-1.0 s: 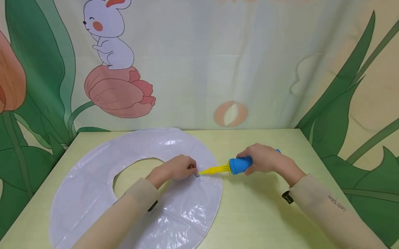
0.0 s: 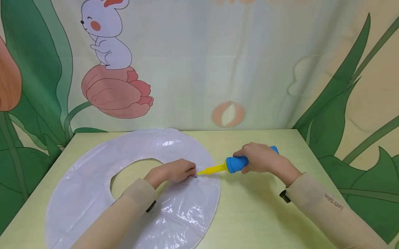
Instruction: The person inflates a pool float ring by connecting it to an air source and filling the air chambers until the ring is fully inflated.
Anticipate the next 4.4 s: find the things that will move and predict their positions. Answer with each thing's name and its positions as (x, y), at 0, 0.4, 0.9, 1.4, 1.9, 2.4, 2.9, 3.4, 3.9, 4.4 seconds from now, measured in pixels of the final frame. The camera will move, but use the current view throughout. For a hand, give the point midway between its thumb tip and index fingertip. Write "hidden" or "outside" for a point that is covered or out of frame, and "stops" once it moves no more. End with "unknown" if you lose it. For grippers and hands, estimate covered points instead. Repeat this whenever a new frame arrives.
white inflatable pool ring: (137, 150) (137, 150) (136, 149) (133, 149) (131, 149) (131, 149) (130, 150) (128, 150) (125, 150) (124, 149)
blue hand pump with yellow nozzle: (235, 163) (234, 162) (233, 165) (231, 171) (230, 173) (230, 173) (229, 173) (228, 171) (225, 172) (223, 172)
left hand: (190, 169) (191, 168) (191, 168) (191, 168) (190, 170) (189, 167) (184, 169) stops
right hand: (229, 162) (228, 159) (225, 161) (224, 166) (223, 167) unknown

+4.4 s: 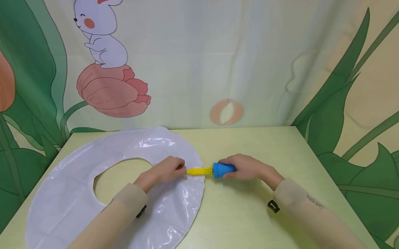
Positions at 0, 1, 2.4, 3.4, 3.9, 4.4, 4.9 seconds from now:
white inflatable pool ring: (122, 149) (120, 149) (109, 150) (113, 150) (110, 149) (107, 150) (111, 151)
blue hand pump with yellow nozzle: (222, 170) (219, 169) (244, 159) (214, 162) (240, 156) (228, 157) (209, 159)
left hand: (180, 167) (200, 166) (191, 162) (195, 160) (190, 158) (189, 158) (192, 158)
right hand: (214, 166) (214, 163) (236, 154) (210, 157) (233, 151) (222, 152) (204, 153)

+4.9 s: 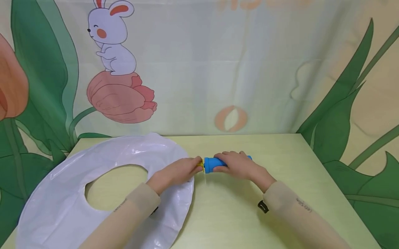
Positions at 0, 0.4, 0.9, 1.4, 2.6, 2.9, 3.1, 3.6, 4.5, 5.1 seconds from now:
blue hand pump with yellow nozzle: (214, 165) (229, 160) (241, 156) (217, 158) (233, 158) (221, 159) (214, 160) (227, 156) (220, 156) (228, 154)
left hand: (197, 164) (191, 161) (189, 159) (194, 159) (188, 159) (192, 159) (195, 159) (190, 156) (193, 156) (186, 156)
right hand: (209, 159) (223, 156) (235, 152) (211, 154) (228, 153) (216, 154) (210, 155) (222, 152) (215, 152) (224, 151)

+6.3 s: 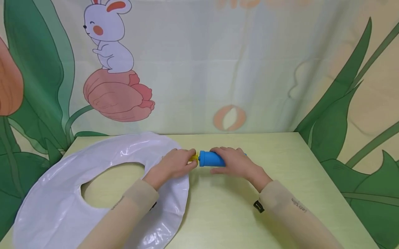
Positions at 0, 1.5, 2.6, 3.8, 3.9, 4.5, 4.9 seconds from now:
blue hand pump with yellow nozzle: (210, 158) (212, 154) (232, 151) (235, 153) (236, 152) (213, 155) (218, 154)
right hand: (206, 156) (210, 151) (229, 148) (232, 149) (233, 148) (210, 150) (216, 150)

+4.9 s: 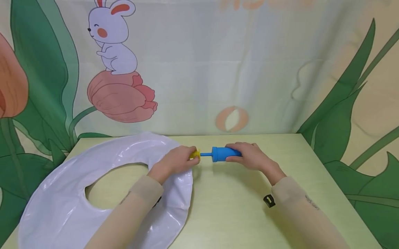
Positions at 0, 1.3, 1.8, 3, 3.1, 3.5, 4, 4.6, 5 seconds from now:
blue hand pump with yellow nozzle: (221, 154) (216, 155) (231, 153) (216, 152) (219, 152) (235, 150) (220, 151) (225, 153) (237, 151)
left hand: (192, 155) (196, 154) (188, 153) (189, 152) (187, 152) (184, 151) (192, 151) (187, 153) (183, 153)
right hand: (219, 150) (215, 150) (229, 149) (214, 148) (218, 148) (232, 146) (218, 147) (223, 148) (234, 147)

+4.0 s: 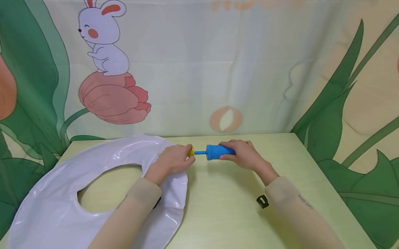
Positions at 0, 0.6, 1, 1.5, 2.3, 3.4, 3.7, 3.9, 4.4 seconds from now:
blue hand pump with yellow nozzle: (215, 152) (219, 153) (232, 152) (209, 155) (232, 152) (215, 157) (230, 152) (229, 153) (207, 155)
left hand: (186, 153) (181, 154) (178, 154) (186, 155) (179, 156) (183, 157) (178, 156) (179, 155) (187, 156)
right hand: (213, 148) (217, 149) (228, 147) (207, 150) (228, 148) (213, 152) (227, 148) (226, 148) (205, 152)

